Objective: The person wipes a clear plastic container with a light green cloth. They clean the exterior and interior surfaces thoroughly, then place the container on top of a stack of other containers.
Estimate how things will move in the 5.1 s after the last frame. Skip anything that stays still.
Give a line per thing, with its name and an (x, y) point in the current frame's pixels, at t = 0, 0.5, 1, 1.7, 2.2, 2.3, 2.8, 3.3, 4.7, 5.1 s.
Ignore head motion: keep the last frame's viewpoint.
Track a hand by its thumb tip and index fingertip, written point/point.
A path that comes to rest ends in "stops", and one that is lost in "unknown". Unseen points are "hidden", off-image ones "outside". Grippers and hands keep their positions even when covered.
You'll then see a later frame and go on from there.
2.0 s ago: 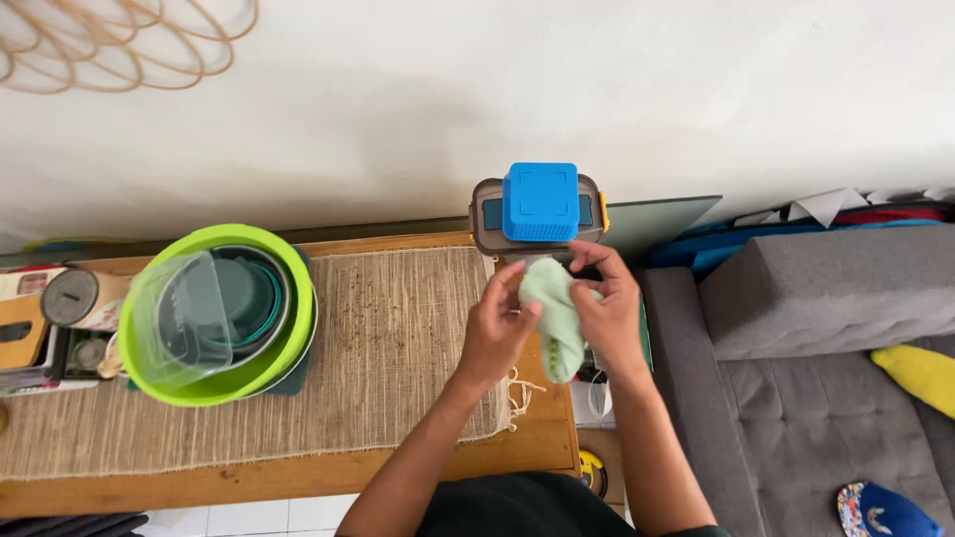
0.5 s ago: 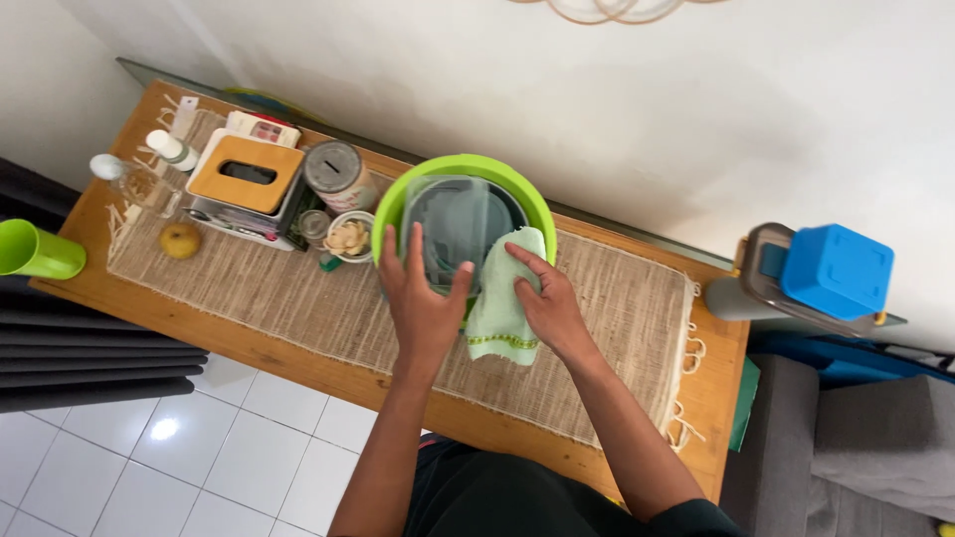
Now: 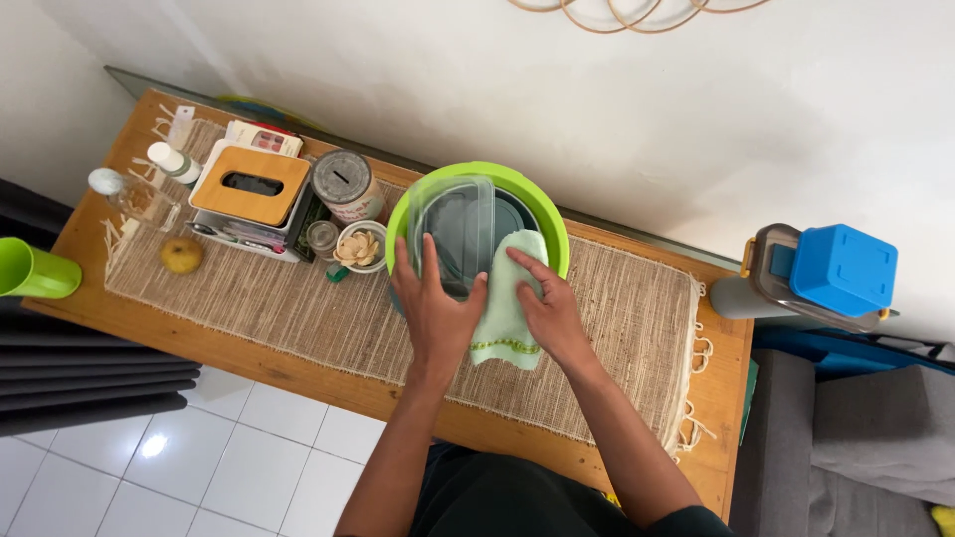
light green cloth: (509, 298) (592, 301) (665, 366) (683, 324) (713, 300) (681, 309) (715, 296) (726, 310) (702, 326) (684, 330)
clear plastic container: (451, 234) (579, 238) (653, 295) (645, 282) (642, 281) (644, 270) (648, 278) (649, 284) (672, 294) (669, 292)
left hand: (483, 277)/(425, 231) (601, 322)/(558, 258) (595, 303)/(609, 291) (608, 313)/(611, 286) (606, 309)/(612, 282) (607, 302)/(614, 277) (613, 306)/(625, 280) (614, 306)/(623, 277) (626, 325)/(639, 299) (629, 325)/(638, 298)
right hand: (525, 285)/(509, 246) (617, 271)/(596, 268) (699, 330)/(680, 333) (669, 356)/(657, 337) (700, 328)/(698, 304) (656, 340)/(658, 319) (695, 337)/(685, 292) (713, 310)/(733, 276) (688, 330)/(682, 307) (675, 339)/(664, 315)

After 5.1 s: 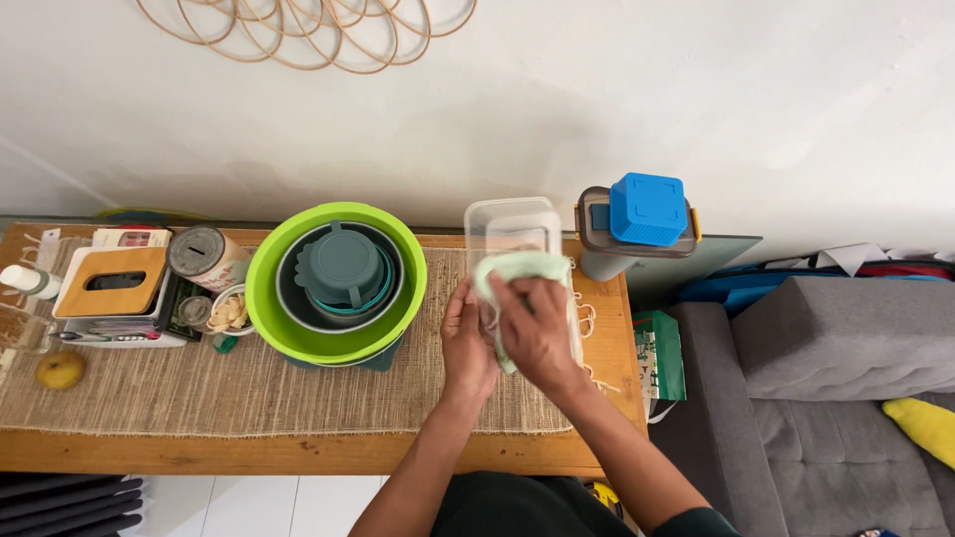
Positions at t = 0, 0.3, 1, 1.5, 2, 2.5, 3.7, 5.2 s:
light green cloth: (513, 288) (548, 255) (529, 272) (533, 256) (541, 249) (545, 243) (538, 248) (519, 262)
clear plastic container: (513, 261) (526, 276) (505, 259) (505, 260) (516, 264) (525, 268) (510, 266) (525, 270)
right hand: (511, 299)/(489, 279) (546, 253)/(538, 220) (527, 278)/(514, 250) (534, 260)/(519, 232) (545, 251)/(530, 222) (546, 242)/(533, 216) (526, 253)/(527, 222) (506, 280)/(498, 252)

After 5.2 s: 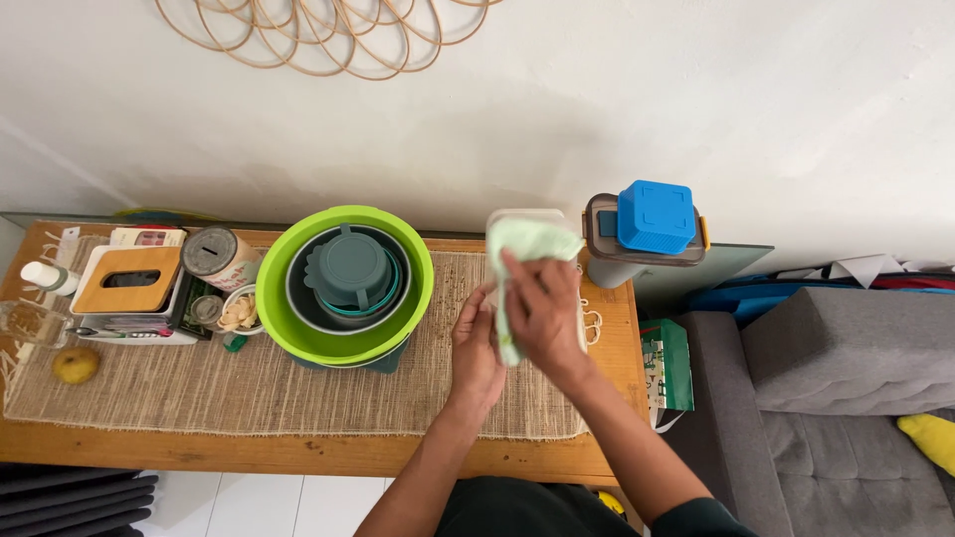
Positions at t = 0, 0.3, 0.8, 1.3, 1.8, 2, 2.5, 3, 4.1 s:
light green cloth: (524, 265) (530, 272) (534, 262) (544, 259) (547, 250) (516, 276) (516, 276) (524, 268) (516, 279)
clear plastic container: (530, 273) (512, 265) (512, 267) (520, 269) (519, 271) (516, 263) (500, 255) stops
left hand: (486, 309)/(494, 285) (472, 302)/(474, 278) (469, 304)/(470, 280) (477, 305)/(476, 276) (476, 306)/(473, 277) (475, 293)/(473, 260) (462, 294)/(457, 268) stops
right hand: (510, 282)/(502, 255) (522, 286)/(512, 259) (527, 277)/(521, 251) (536, 273)/(534, 240) (541, 262)/(538, 230) (509, 293)/(496, 268) (506, 294)/(494, 269) (514, 284)/(501, 257) (510, 301)/(491, 277)

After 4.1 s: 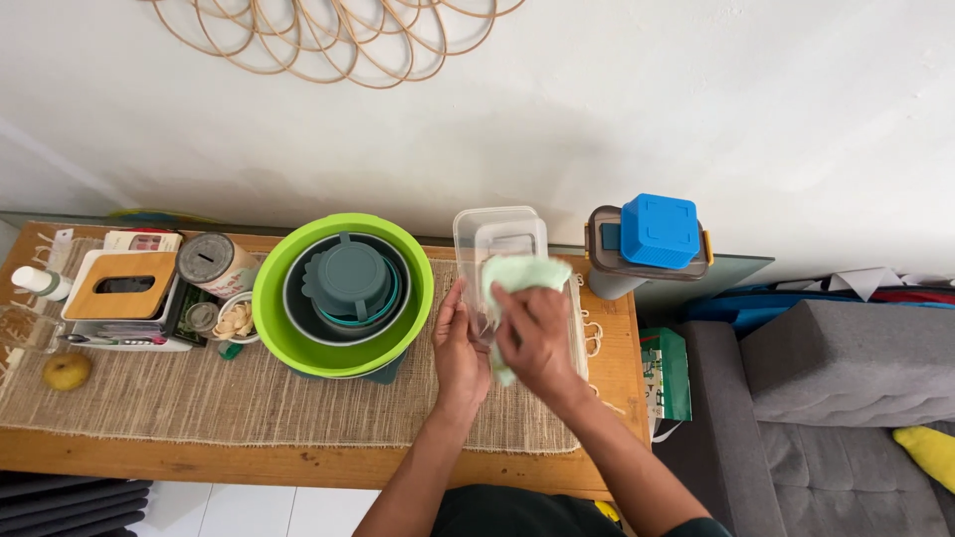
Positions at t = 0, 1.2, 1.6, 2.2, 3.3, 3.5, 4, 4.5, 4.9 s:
light green cloth: (518, 292) (505, 287) (512, 291) (518, 286) (515, 294) (518, 283) (558, 296) (550, 307) (522, 296)
clear plastic container: (501, 270) (517, 275) (508, 273) (515, 268) (510, 273) (527, 287) (527, 306) (523, 318) (520, 307)
left hand: (463, 309)/(459, 282) (475, 306)/(482, 277) (466, 307)/(468, 278) (470, 301)/(472, 270) (465, 311)/(464, 281) (480, 319)/(486, 292) (472, 324)/(481, 297) (506, 325)/(479, 279) (498, 320)/(482, 276)
right hand: (512, 314)/(492, 290) (493, 309)/(473, 288) (507, 306)/(489, 284) (511, 306)/(491, 280) (510, 313)/(488, 289) (507, 300)/(489, 278) (590, 262)/(568, 239) (569, 273)/(556, 270) (518, 310)/(511, 296)

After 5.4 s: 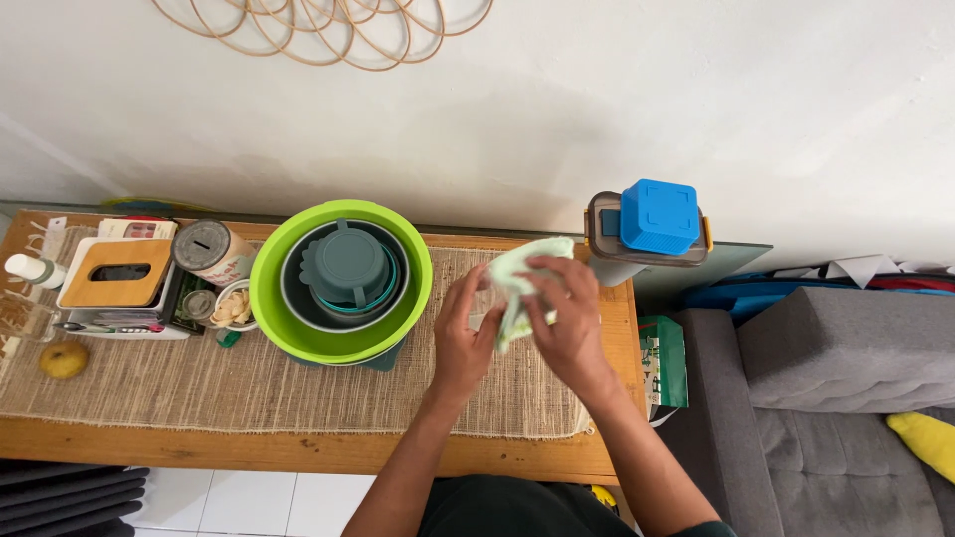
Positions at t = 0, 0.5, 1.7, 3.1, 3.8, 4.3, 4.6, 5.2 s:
light green cloth: (524, 282) (533, 277) (532, 284) (529, 284) (517, 295) (526, 291) (512, 298) (524, 291)
right hand: (527, 289)/(519, 279) (538, 285)/(535, 279) (534, 295)/(523, 274) (526, 293)/(516, 276) (519, 301)/(506, 284) (535, 296)/(523, 284) (499, 328)/(491, 311) (537, 295)/(525, 282)

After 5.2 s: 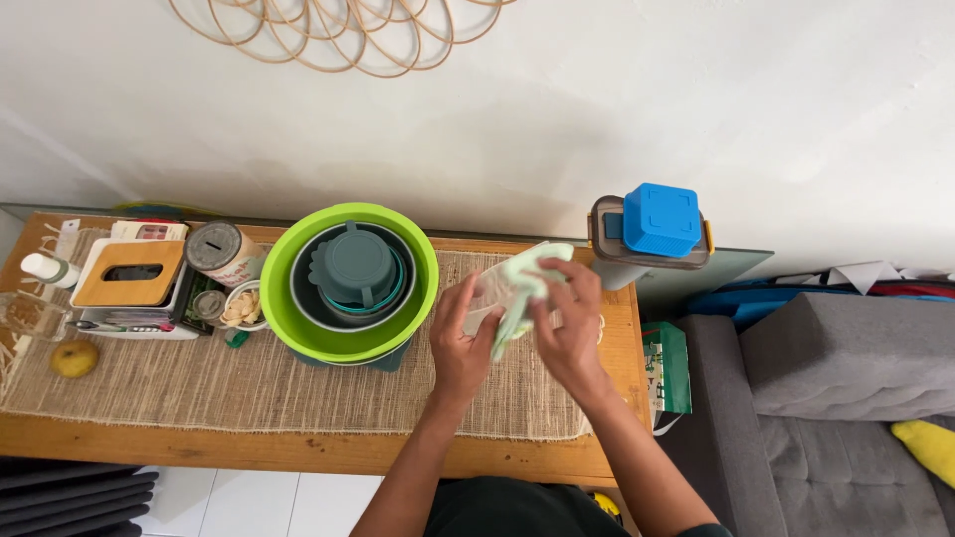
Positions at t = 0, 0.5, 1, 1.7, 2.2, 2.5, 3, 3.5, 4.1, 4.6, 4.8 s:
light green cloth: (525, 288) (532, 287) (542, 293) (555, 323) (518, 293) (531, 301) (523, 296) (514, 303) (515, 295) (522, 294) (527, 301)
clear plastic container: (513, 291) (512, 290) (508, 284) (520, 306) (530, 296) (519, 295) (536, 292) (532, 290) stops
right hand: (538, 291)/(526, 279) (555, 283)/(544, 274) (575, 283)/(563, 279) (551, 298)/(543, 287) (509, 317)/(497, 307) (538, 296)/(534, 278) (515, 314)/(506, 295) (511, 313)/(515, 307) (506, 314)/(498, 308) (523, 304)/(513, 295) (530, 301)/(523, 290)

